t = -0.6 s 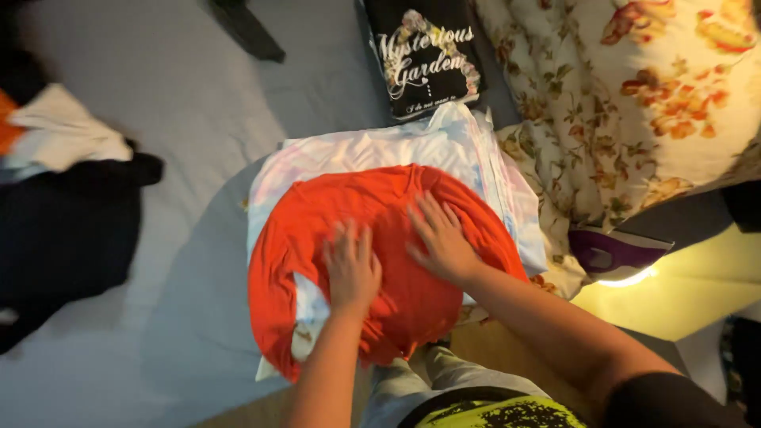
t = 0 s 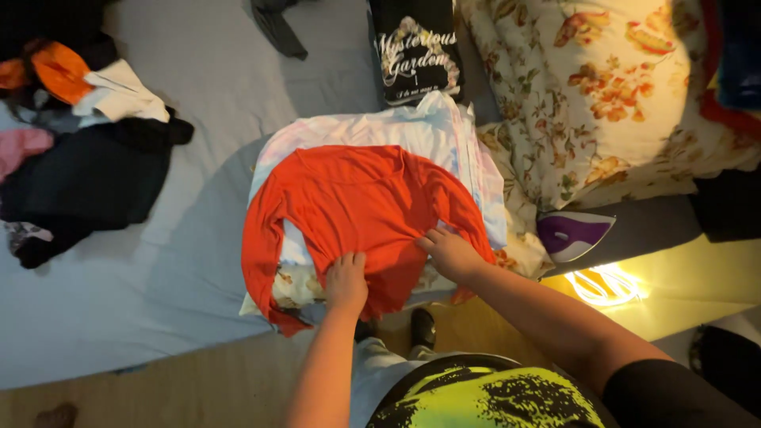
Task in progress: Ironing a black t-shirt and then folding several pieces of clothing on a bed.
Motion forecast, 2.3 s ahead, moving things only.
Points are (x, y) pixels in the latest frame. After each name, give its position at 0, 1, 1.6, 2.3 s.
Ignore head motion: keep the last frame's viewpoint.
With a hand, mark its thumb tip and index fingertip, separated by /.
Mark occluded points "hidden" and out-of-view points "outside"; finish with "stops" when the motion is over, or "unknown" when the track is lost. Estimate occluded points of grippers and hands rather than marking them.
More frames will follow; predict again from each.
red long-sleeve shirt: (363, 224) (396, 243) (364, 226) (364, 197)
left hand: (360, 274)/(361, 259) (325, 312)/(313, 297) (318, 180)/(304, 165) (296, 153)/(287, 152)
right hand: (432, 257)/(418, 243) (457, 298)/(451, 297) (424, 159)/(428, 148) (454, 154)/(457, 151)

